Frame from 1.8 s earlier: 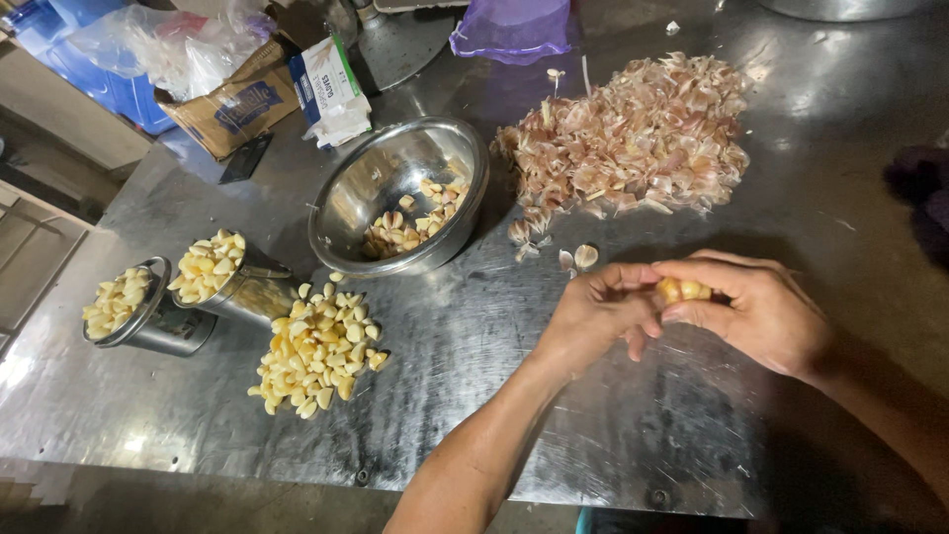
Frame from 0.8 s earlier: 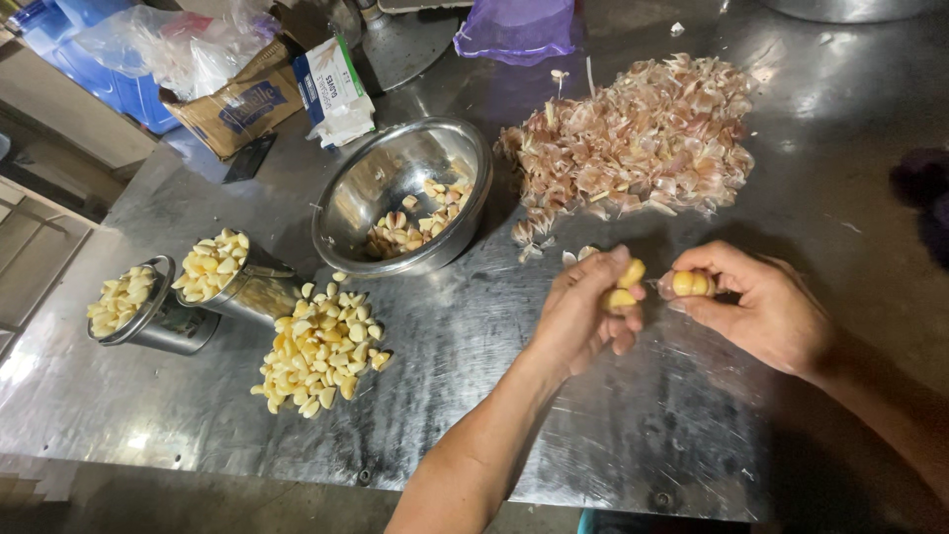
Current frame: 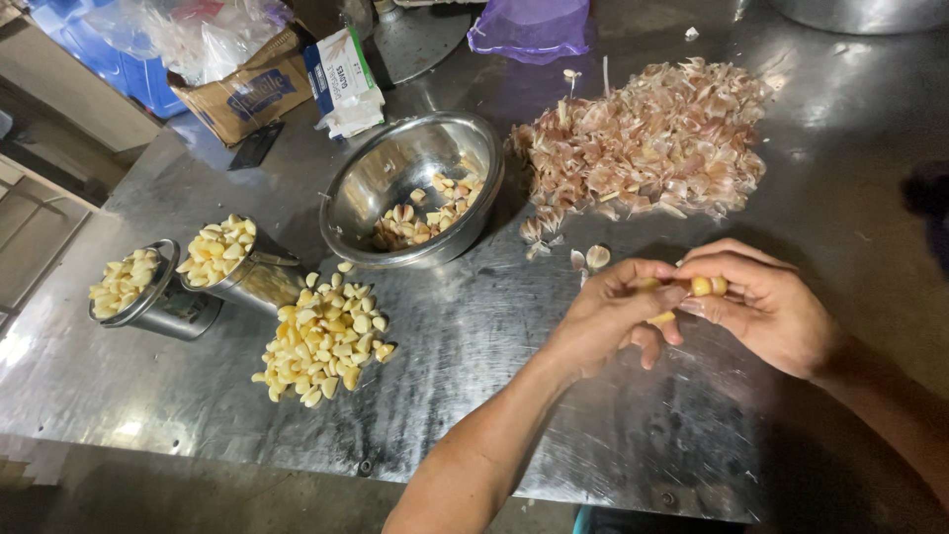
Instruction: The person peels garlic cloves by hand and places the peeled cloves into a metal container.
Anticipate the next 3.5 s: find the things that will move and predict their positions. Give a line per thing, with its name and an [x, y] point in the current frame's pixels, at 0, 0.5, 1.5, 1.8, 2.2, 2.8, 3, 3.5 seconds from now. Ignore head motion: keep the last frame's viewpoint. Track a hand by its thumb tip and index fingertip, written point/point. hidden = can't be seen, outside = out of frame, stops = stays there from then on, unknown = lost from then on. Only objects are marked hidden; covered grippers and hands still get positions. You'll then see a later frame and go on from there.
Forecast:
cluster of garlic cloves: [706, 286] [697, 293] [697, 291] [686, 287] [695, 287] [680, 289] [686, 293] [705, 281]
peeled yellow garlic cloves: [652, 298] [638, 289] [635, 286] [632, 280] [637, 287] [631, 283] [638, 288] [603, 266]
left hand: [668, 298]/[672, 281] [675, 300]/[670, 287] [665, 305]/[666, 282] [666, 292]/[664, 274] [669, 299]/[664, 279] [659, 294]/[666, 276] [670, 298]/[672, 281] [636, 279]/[648, 266]
right hand: [698, 307]/[676, 278] [685, 309]/[680, 278] [698, 301]/[678, 288] [695, 286]/[680, 277] [685, 290]/[673, 281] [702, 288]/[676, 287] [696, 289]/[676, 287] [716, 263]/[687, 275]

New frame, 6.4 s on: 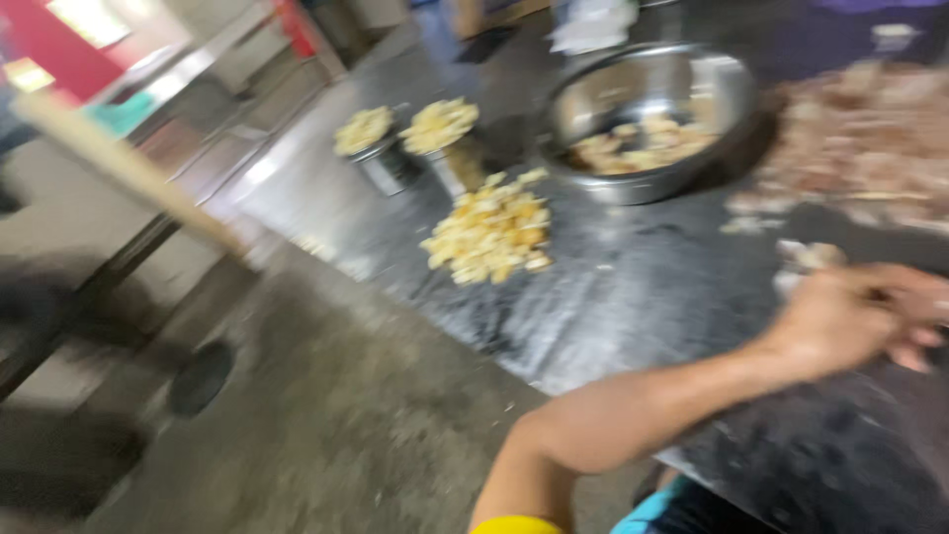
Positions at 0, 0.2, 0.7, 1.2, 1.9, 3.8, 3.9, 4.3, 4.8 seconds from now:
left hand: [917, 308]/[931, 303] [930, 313]/outside outside outside outside [884, 272]/[894, 273] [863, 275]/[878, 270] unknown

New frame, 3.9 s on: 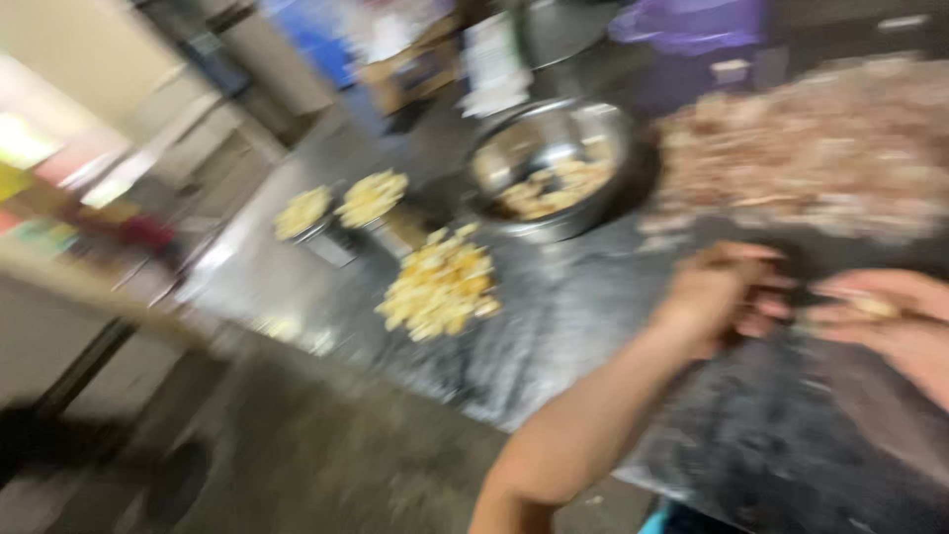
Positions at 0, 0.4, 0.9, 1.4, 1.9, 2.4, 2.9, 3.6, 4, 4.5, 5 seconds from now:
cluster of garlic cloves: [869, 306] [871, 303] [874, 299] [877, 296] [864, 308] [873, 309] [858, 312] [864, 301] [873, 307] [890, 318] [892, 323]

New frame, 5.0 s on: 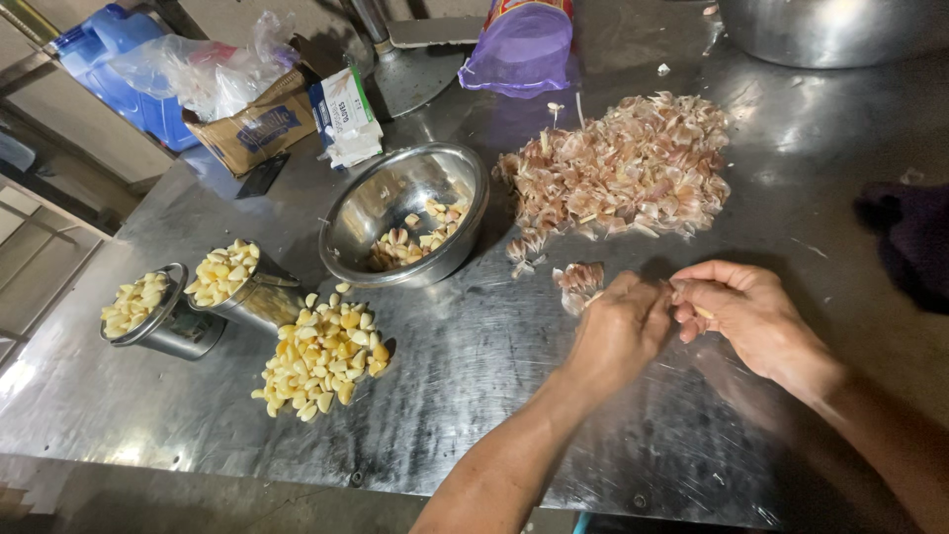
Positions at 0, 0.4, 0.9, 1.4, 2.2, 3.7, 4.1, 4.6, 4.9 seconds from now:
cluster of garlic cloves: [691, 304] [669, 304] [688, 292] [690, 298] [684, 288] [692, 306] [679, 288] [672, 285] [669, 282]
left hand: [660, 305]/[665, 300] [647, 311]/[653, 300] [637, 286]/[637, 294] [646, 305]/[647, 302] [620, 282]/[625, 269] [665, 295]/[669, 275] [616, 275]/[615, 271] [646, 288]/[655, 282] [630, 270]/[641, 277]
right hand: [682, 284]/[671, 283] [679, 296]/[667, 294] [680, 297]/[670, 277] [665, 310]/[662, 272] [685, 292]/[671, 278] [688, 287]/[669, 288] [678, 308]/[656, 280] stops

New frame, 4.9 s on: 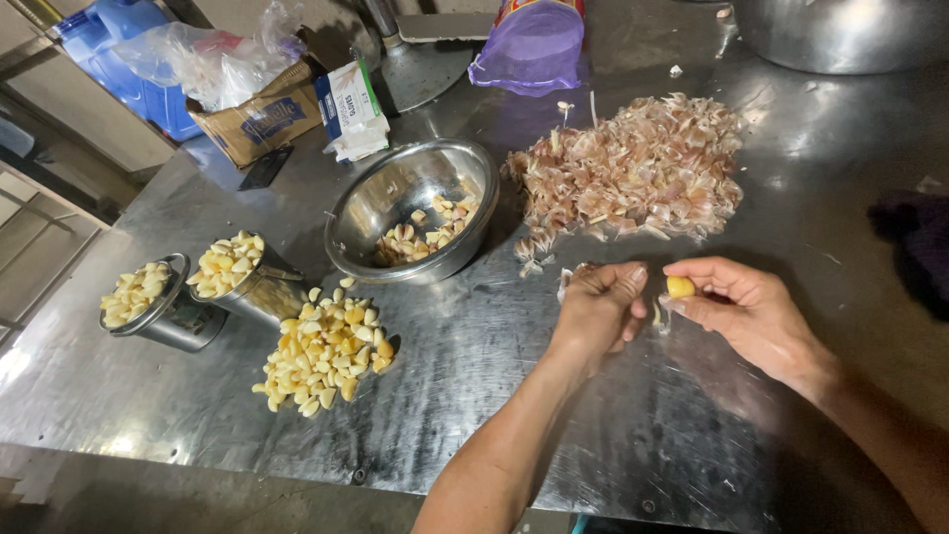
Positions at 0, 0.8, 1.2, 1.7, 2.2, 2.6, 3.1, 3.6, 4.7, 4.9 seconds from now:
cluster of garlic cloves: [679, 286] [682, 299] [676, 312] [679, 295] [680, 305] [703, 302] [698, 305] [684, 307] stops
left hand: [641, 273]/[651, 280] [663, 304]/[672, 298] [662, 312]/[663, 303] [630, 284]/[634, 288] [669, 309]/[671, 304] [657, 295]/[667, 303] [657, 304]/[667, 294] [663, 307]/[666, 305] [654, 304]/[659, 297] [651, 306]/[654, 305]
right hand: [681, 307]/[668, 275] [696, 302]/[677, 283] [693, 302]/[672, 294] [695, 299]/[683, 281] [700, 302]/[683, 286] [708, 292]/[684, 276] [696, 290]/[678, 289] [692, 299]/[674, 295] [682, 315]/[671, 293] [680, 317]/[668, 295]

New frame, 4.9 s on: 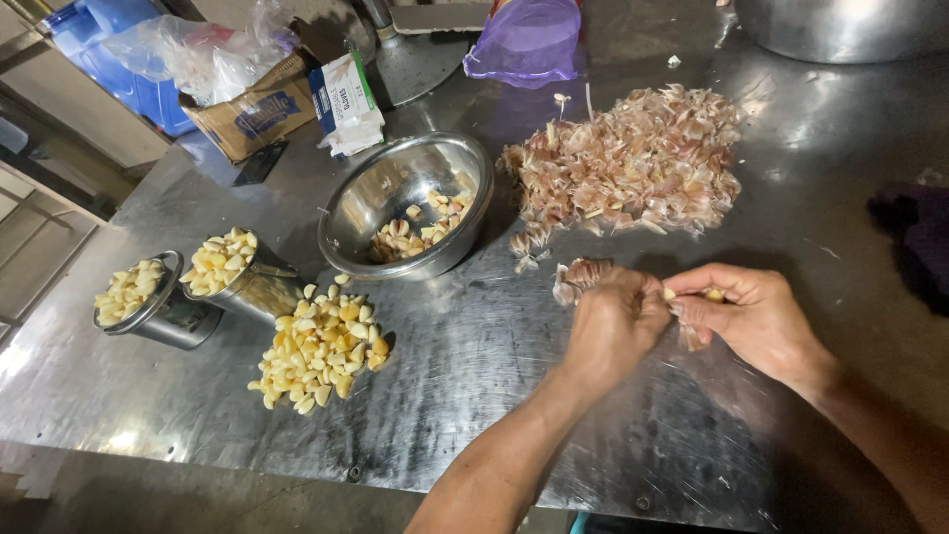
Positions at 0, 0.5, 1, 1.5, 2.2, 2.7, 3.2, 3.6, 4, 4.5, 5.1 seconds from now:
cluster of garlic cloves: [688, 295] [693, 293] [677, 290] [717, 283] [732, 303] [705, 267] [691, 281] [685, 290] [681, 291] [684, 290] [676, 303]
left hand: [653, 298]/[655, 297] [648, 301]/[656, 293] [658, 295]/[665, 289] [610, 272]/[601, 250] [655, 291]/[665, 292] [653, 334]/[674, 311] [671, 293]/[681, 284] [659, 297]/[665, 283] [663, 292]/[666, 292] [668, 294]/[673, 288] [624, 270]/[631, 268]
right hand: [682, 309]/[670, 286] [679, 300]/[670, 280] [692, 301]/[675, 278] [721, 259]/[695, 249] [734, 307]/[718, 273] [727, 273]/[697, 254] [691, 298]/[681, 270] [692, 306]/[680, 279] [701, 290]/[677, 278] [683, 303]/[671, 292] [694, 286]/[674, 271]

